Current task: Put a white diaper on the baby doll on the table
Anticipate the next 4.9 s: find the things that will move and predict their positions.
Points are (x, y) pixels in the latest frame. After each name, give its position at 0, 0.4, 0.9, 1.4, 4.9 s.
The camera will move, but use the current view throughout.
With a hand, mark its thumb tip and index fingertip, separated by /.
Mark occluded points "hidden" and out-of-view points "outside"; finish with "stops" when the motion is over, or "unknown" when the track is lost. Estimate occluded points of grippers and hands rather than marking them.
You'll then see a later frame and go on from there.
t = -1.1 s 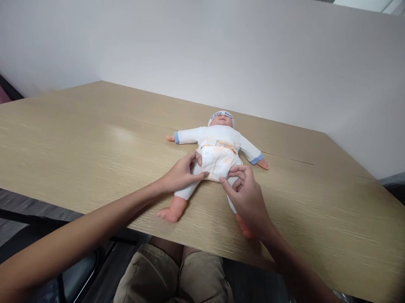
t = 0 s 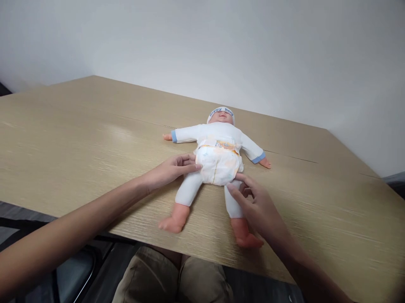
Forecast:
baby doll in white outfit: (219, 137) (219, 137) (229, 164) outside outside
white diaper: (218, 163) (219, 164) (244, 203) outside hidden
left hand: (205, 165)/(205, 165) (192, 149)/(190, 134) (193, 167)/(182, 159) unknown
right hand: (228, 182)/(228, 178) (248, 165)/(257, 147) (252, 162)/(245, 148) outside/(191, 295) unknown

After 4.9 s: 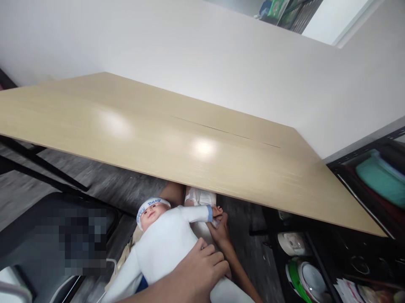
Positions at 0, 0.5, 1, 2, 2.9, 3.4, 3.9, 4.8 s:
baby doll in white outfit: (170, 252) (171, 245) (171, 246) (197, 270) (217, 165) (216, 131) stops
white diaper: hidden (199, 198) (207, 193) stops
left hand: outside/(222, 276) (227, 274)/(221, 269) (228, 272)/(218, 266) (149, 246)/(153, 223) (190, 149)/(180, 146) (198, 125)/(189, 123) (193, 125)/(190, 118) (180, 120)/(178, 123)

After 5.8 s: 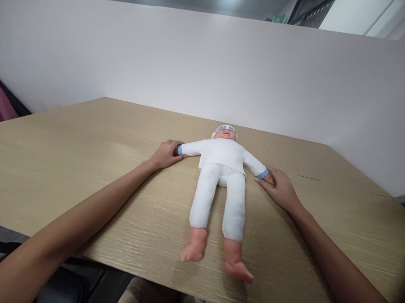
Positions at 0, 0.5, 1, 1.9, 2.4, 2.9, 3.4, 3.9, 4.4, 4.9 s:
baby doll in white outfit: (222, 157) (223, 157) (223, 162) (223, 162) (223, 162) (223, 162) (223, 162) (224, 161) (226, 152) (246, 154)
white diaper: outside outside outside hidden outside outside outside outside (209, 286) (216, 231)
left hand: (187, 156)/(184, 144) (187, 155)/(184, 142) outside unknown

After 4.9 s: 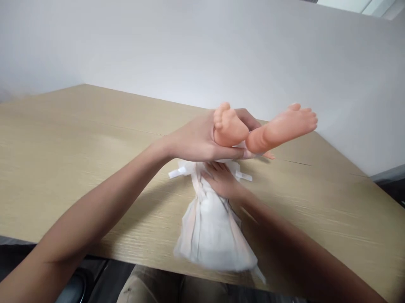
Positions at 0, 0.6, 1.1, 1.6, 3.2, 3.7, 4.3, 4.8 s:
baby doll in white outfit: (244, 141) (218, 141) (222, 148) (218, 152) (217, 147) stops
white diaper: (214, 217) (210, 199) (218, 227) (218, 227) (219, 163) (217, 169) (216, 179) (216, 181)
left hand: (255, 159)/(263, 137) (247, 173)/(256, 155) (224, 203)/(232, 181) (171, 204)/(193, 196) (208, 139)/(205, 147) (197, 135)/(197, 136) (243, 172)/(236, 156) (241, 174)/(235, 155)
right hand: (202, 172)/(200, 163) (227, 184)/(221, 175) (243, 196)/(236, 164) (250, 210)/(232, 206) (232, 146)/(227, 152) (252, 163)/(254, 164) (245, 176)/(253, 181) (238, 152)/(242, 161)

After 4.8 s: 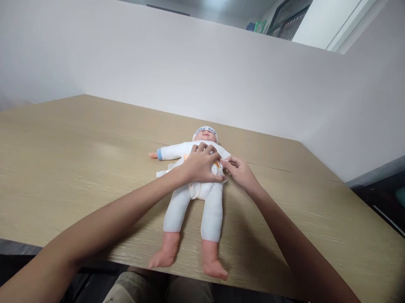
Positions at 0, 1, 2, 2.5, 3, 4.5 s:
white diaper: (201, 185) (196, 176) stops
left hand: (224, 178)/(219, 161) (170, 170)/(163, 167) (190, 146)/(188, 151) (185, 149)/(183, 153) (193, 202)/(186, 198) (191, 187)/(185, 183)
right hand: (220, 159)/(225, 166) (203, 165)/(199, 160) (191, 154)/(190, 144) (204, 151)/(197, 145) (208, 205)/(208, 204) (201, 190)/(206, 193)

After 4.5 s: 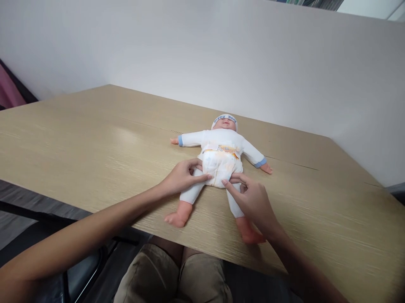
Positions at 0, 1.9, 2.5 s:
baby doll in white outfit: (222, 142) outside outside
white diaper: (220, 167) outside outside
left hand: (213, 176)/(207, 172) outside outside
right hand: (224, 179)/(227, 183) outside/(208, 294) outside

